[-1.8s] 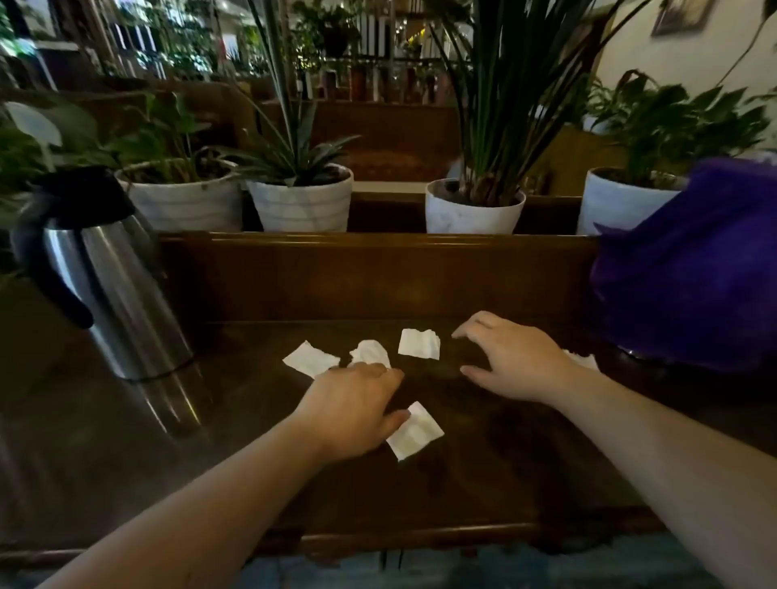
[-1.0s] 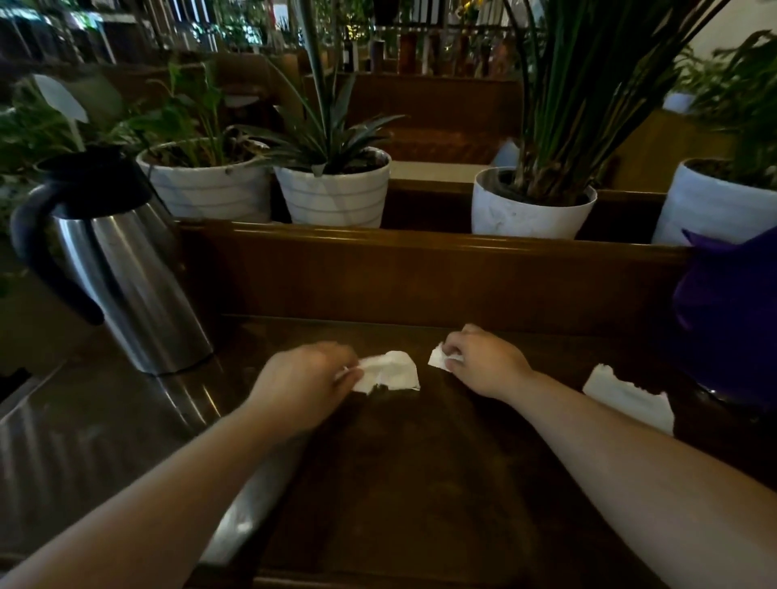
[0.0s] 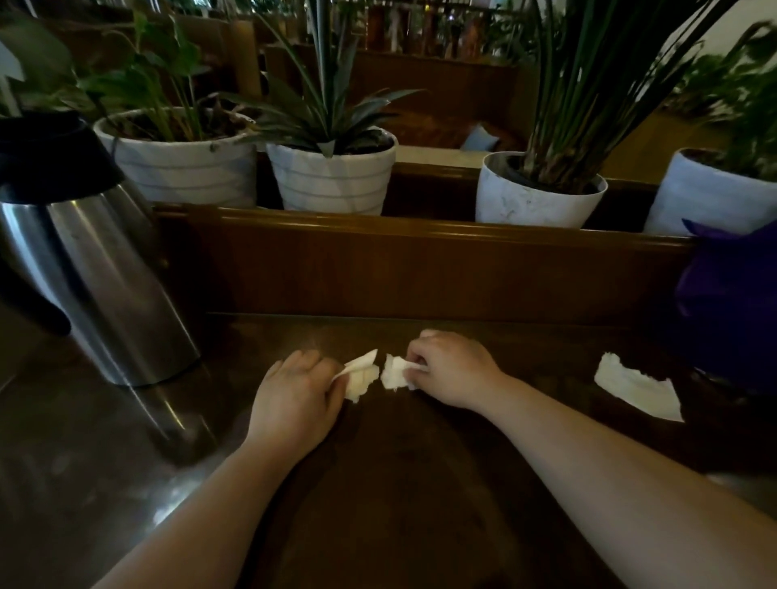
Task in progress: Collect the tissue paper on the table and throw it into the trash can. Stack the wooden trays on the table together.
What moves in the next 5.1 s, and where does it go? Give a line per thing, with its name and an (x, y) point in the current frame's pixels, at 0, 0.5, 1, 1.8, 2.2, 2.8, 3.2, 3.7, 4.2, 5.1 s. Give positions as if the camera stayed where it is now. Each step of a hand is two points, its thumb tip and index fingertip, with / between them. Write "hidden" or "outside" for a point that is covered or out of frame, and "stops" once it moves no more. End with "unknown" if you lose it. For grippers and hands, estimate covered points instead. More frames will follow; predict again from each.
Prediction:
white tissue piece: (358, 362) (525, 340) (647, 352) outside outside outside outside outside hidden hidden
white tissue piece: (359, 383) (589, 354) outside outside outside outside hidden hidden hidden hidden
white tissue piece: (410, 367) (589, 349) (647, 377) hidden hidden hidden hidden hidden hidden hidden
crumpled white tissue piece: (395, 374) (572, 356) hidden hidden hidden hidden hidden hidden hidden hidden
large torn white tissue: (639, 389) (631, 387) (623, 386) outside outside outside outside hidden hidden hidden
left hand: (344, 378)/(342, 371) (502, 354)/(498, 344) (621, 364)/(608, 356) outside outside outside outside outside outside unknown
right hand: (399, 373)/(402, 360) (576, 349)/(580, 349) (646, 380)/(641, 371) outside outside outside outside outside outside unknown

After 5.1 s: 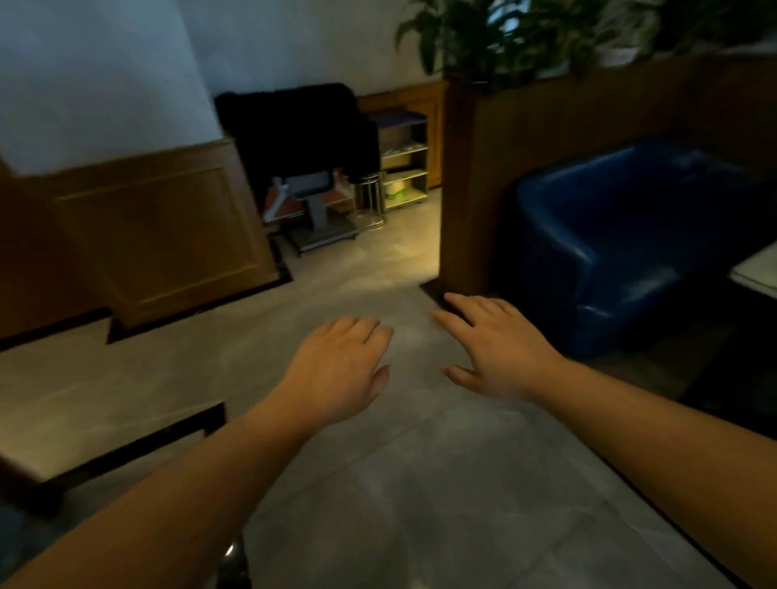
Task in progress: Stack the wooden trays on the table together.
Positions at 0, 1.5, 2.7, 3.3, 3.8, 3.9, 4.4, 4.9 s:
left hand: (393, 366)/(391, 326) outside outside outside outside outside outside outside
right hand: (441, 368)/(433, 308) outside outside outside outside outside outside outside

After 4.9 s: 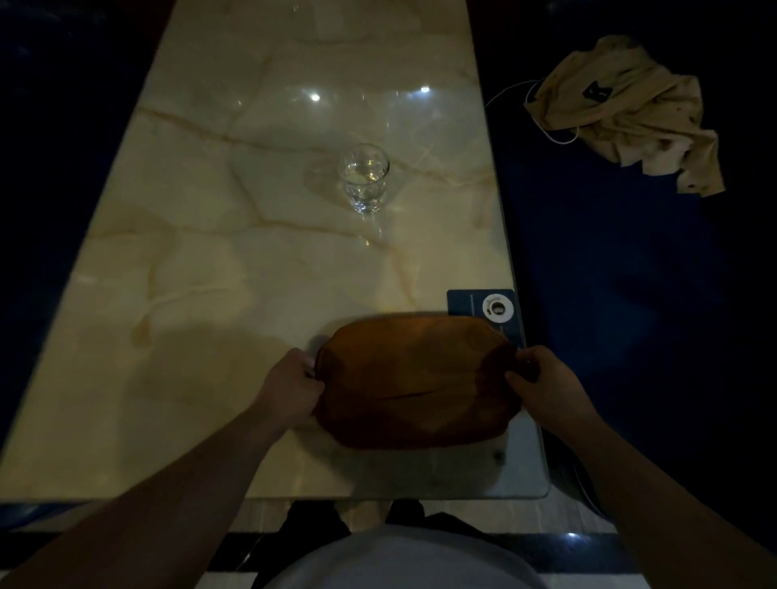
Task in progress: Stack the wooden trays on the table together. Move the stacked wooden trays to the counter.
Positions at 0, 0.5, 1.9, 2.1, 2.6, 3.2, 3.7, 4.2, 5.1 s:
plain brown wooden tray: (418, 380) (397, 373) hidden hidden hidden hidden hidden hidden hidden
left hand: (323, 387)/(315, 373) (293, 385)/(295, 372) unknown
right hand: (506, 372)/(512, 358) (480, 345)/(476, 346) unknown

